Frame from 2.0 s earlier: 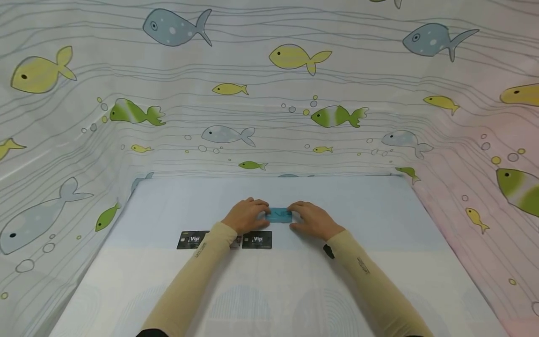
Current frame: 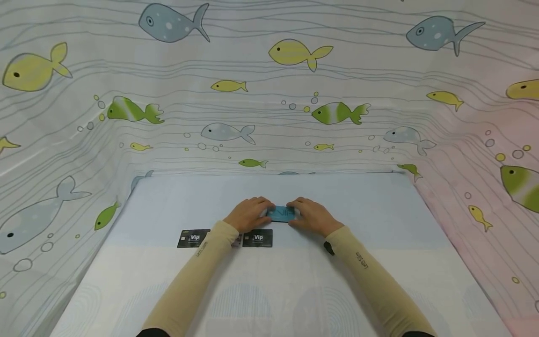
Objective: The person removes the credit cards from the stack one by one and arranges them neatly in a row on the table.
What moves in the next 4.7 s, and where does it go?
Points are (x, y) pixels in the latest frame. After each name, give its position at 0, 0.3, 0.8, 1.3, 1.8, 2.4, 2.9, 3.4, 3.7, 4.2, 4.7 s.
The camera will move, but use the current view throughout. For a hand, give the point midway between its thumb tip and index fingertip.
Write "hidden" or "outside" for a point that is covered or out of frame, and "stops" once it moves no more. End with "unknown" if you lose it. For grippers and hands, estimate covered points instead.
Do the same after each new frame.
light blue VIP card: (280, 213) (282, 214) (284, 217) (285, 220) (285, 225) (289, 228) (291, 232) (290, 236) stops
left hand: (268, 214) (269, 213) (270, 217) (271, 222) (271, 227) (276, 229) (277, 234) (277, 237) stops
right hand: (283, 216) (283, 217) (284, 220) (286, 224) (290, 229) (294, 233) (296, 237) (295, 240) stops

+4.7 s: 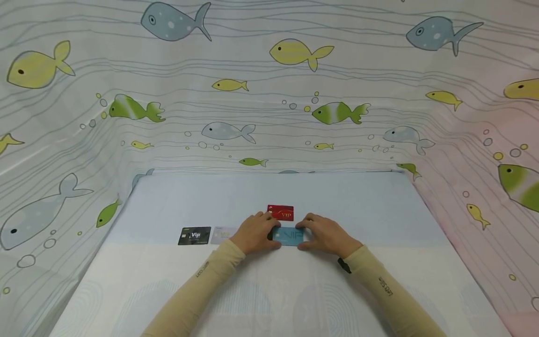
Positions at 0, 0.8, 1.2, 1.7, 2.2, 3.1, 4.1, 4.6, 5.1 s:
left hand: (275, 236) (275, 237) (274, 231) (263, 213) (267, 213) (267, 213) (267, 212) (270, 211) (272, 216)
right hand: (293, 239) (292, 239) (292, 237) (296, 229) (294, 220) (284, 215) (284, 216) stops

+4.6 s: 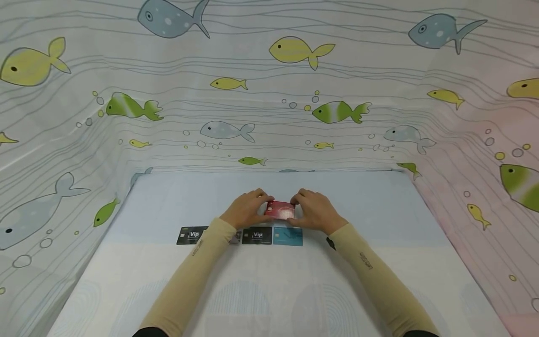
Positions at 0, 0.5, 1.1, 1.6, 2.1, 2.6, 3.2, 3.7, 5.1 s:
red VIP card: (280, 210) (283, 214) (289, 226) (298, 231) (308, 230) (318, 233) (320, 237) stops
left hand: (269, 210) (271, 216) (277, 228) (285, 232) (296, 233) (304, 233) stops
right hand: (285, 214) (287, 217) (293, 231) (302, 236) (313, 235) (323, 237) stops

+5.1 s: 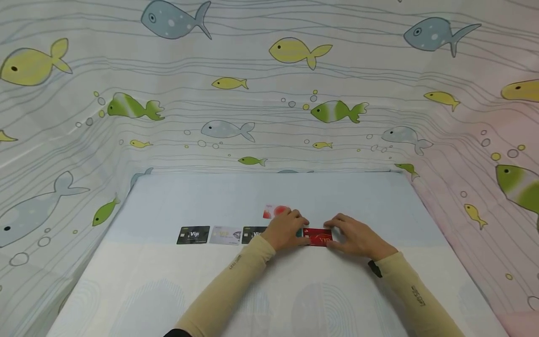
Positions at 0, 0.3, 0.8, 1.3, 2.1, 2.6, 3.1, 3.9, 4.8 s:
white card with red circle: (277, 212) (277, 212) (277, 212) (277, 212) (276, 212) (276, 213) (275, 214) (278, 213) (292, 222)
left hand: (305, 233) (286, 219) (264, 210) (264, 211) (264, 211) (265, 211) (265, 212) (267, 213) (279, 221)
right hand: (321, 238) (320, 230) (311, 221) (288, 214) (280, 215) (279, 217) (279, 217) (283, 216) (297, 223)

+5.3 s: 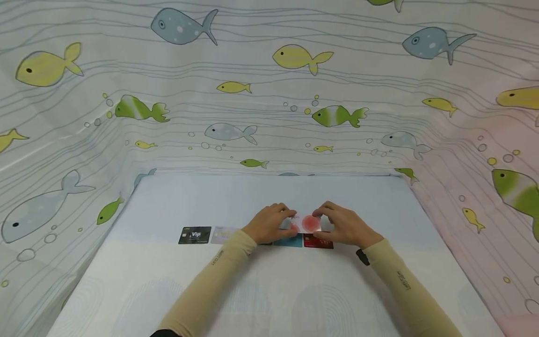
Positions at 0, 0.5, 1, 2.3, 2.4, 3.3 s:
white card with red circle: (306, 224) (315, 228) (328, 232) (349, 238) stops
left hand: (292, 224) (301, 229) (315, 232) (335, 237) stops
right hand: (310, 228) (318, 232) (332, 236) (353, 241) stops

